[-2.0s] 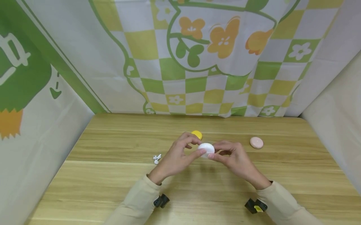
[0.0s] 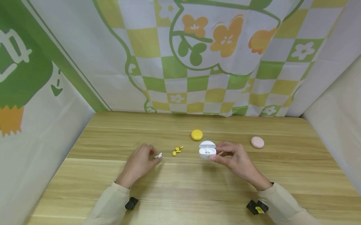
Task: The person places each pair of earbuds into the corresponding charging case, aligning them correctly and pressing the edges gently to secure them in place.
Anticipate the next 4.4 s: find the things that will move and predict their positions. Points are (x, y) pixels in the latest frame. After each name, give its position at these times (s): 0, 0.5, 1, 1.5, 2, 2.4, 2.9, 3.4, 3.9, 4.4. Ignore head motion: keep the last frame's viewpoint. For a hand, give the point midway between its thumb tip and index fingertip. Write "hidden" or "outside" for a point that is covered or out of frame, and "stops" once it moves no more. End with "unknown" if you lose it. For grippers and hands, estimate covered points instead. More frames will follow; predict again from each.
white earbud: hidden (158, 158) (159, 161) (158, 160) (161, 158) (167, 153) (176, 145) (187, 144) (198, 147) (199, 147)
left hand: (155, 156) (154, 160) (154, 159) (157, 161) (159, 160) (166, 155) (175, 147) (186, 146) (196, 149) (197, 149)

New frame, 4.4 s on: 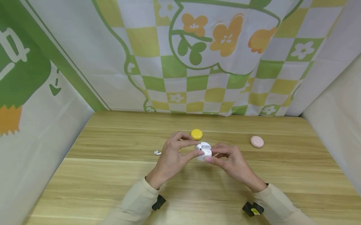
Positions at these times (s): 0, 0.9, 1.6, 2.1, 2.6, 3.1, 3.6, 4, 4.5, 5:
white earbud: (157, 153) hidden hidden (159, 153) (159, 154) (160, 154) (159, 152) (161, 151) (168, 147) (176, 142)
left hand: (196, 148) (186, 141) (162, 142) (154, 151) (154, 150) (155, 149) (157, 154) (159, 152) (166, 148) (174, 143)

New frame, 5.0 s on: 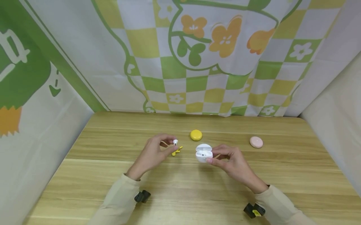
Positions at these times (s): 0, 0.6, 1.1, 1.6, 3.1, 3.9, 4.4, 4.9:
white earbud: (175, 142) (189, 141) (202, 148) (203, 150) (204, 155) hidden hidden hidden
left hand: (173, 143) (187, 142) (199, 149) (200, 151) (193, 148) (196, 151) stops

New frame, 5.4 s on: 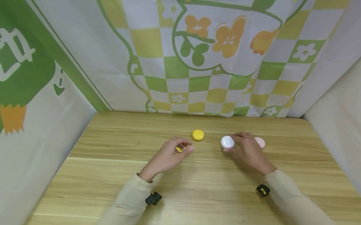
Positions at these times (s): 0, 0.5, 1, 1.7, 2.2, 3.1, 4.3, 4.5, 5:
yellow charging case: (198, 135) (198, 135) (198, 135) (198, 135) (198, 135) (197, 135) (201, 145) (202, 146) (203, 143)
left hand: (188, 146) (187, 146) (187, 146) (178, 144) (168, 144) (170, 146) (192, 145) (194, 147) (195, 144)
right hand: (220, 142) (226, 138) (226, 137) (214, 135) (197, 134) (192, 136) (196, 147) (197, 148) (200, 145)

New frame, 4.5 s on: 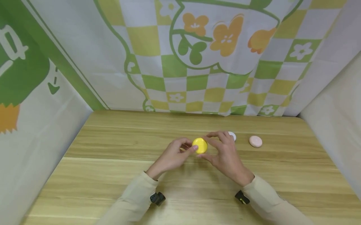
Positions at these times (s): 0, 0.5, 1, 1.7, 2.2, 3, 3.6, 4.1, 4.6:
left hand: (192, 146) (193, 143) (194, 143) (195, 144) (194, 144) (186, 138) (171, 150) (170, 151) (171, 153)

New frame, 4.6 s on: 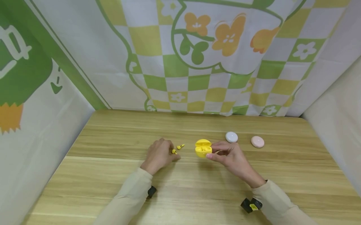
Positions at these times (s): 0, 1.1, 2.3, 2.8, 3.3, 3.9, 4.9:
yellow earbud: (174, 151) (183, 141) (196, 143) (198, 144) (199, 147) stops
left hand: (172, 153) (181, 142) (194, 145) (195, 144) (188, 137) (179, 143) (176, 146)

